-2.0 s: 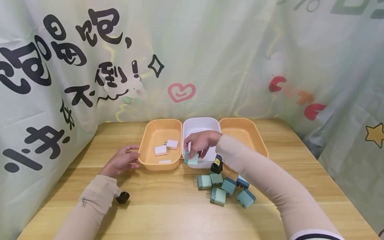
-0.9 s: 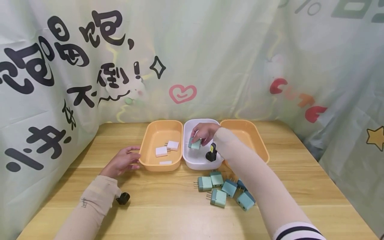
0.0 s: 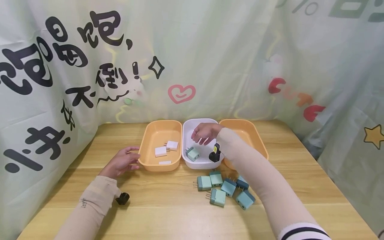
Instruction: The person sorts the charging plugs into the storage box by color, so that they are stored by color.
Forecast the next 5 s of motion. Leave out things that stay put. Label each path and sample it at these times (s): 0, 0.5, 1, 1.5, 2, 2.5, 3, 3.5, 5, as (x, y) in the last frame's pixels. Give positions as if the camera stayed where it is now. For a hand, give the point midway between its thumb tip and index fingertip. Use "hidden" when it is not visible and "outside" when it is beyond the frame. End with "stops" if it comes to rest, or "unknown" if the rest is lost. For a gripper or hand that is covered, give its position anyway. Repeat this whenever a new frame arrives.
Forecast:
right hand: (196, 140) (197, 139) (196, 147) (198, 159) (198, 170) (197, 177) (199, 185) (202, 186) (198, 180)

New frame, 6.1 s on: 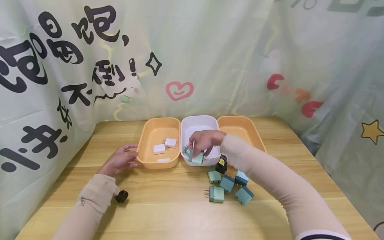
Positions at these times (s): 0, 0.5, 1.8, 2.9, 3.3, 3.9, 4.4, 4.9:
mint green charging plug: (196, 157) (198, 145) (198, 142) stops
right hand: (195, 154) (197, 143) (199, 138) (201, 136) (203, 138) (203, 149) (206, 160) (212, 167)

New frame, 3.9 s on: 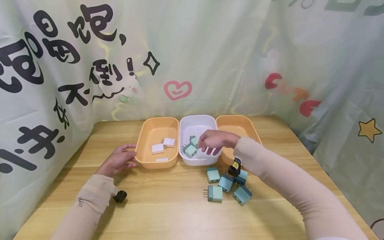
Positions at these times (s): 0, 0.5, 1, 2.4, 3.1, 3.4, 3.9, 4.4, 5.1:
mint green charging plug: (213, 175) (213, 175) (213, 175) (211, 179) (211, 179) (211, 175) (207, 167) (204, 157) (203, 145)
right hand: (201, 149) (204, 159) (210, 167) (213, 179) (213, 177) (211, 173) (208, 164) (205, 154) (204, 141)

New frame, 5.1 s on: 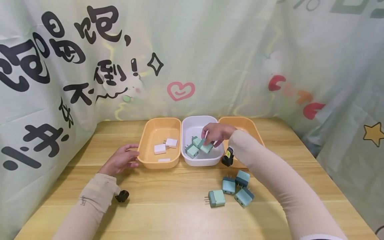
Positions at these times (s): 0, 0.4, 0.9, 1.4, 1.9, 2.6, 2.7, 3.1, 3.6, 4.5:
right hand: (206, 143) (207, 139) (208, 137) (208, 135) (209, 133) (208, 143) (208, 146) (208, 161) (210, 182) (216, 200)

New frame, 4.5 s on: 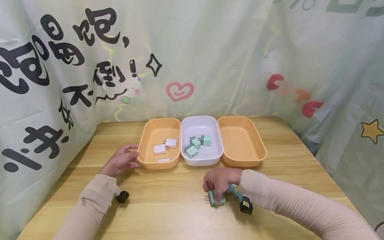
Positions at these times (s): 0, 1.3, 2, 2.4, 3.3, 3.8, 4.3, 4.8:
mint green charging plug: (217, 198) (208, 177) (206, 162) (205, 153) (205, 148) (205, 153) stops
right hand: (215, 199) (206, 176) (204, 161) (204, 152) (205, 145) (205, 143) (208, 141) (210, 140)

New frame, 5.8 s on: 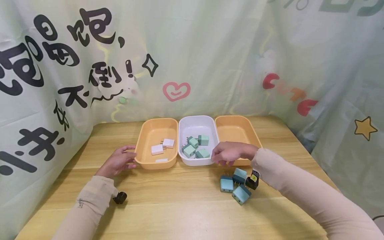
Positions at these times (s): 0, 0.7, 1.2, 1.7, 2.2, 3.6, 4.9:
blue charging plug: (226, 184) (226, 184) (225, 184) (224, 185) (223, 186) (216, 177) (225, 146)
right hand: (217, 163) (219, 175) (221, 180) (224, 184) (224, 186) (215, 175) (224, 144)

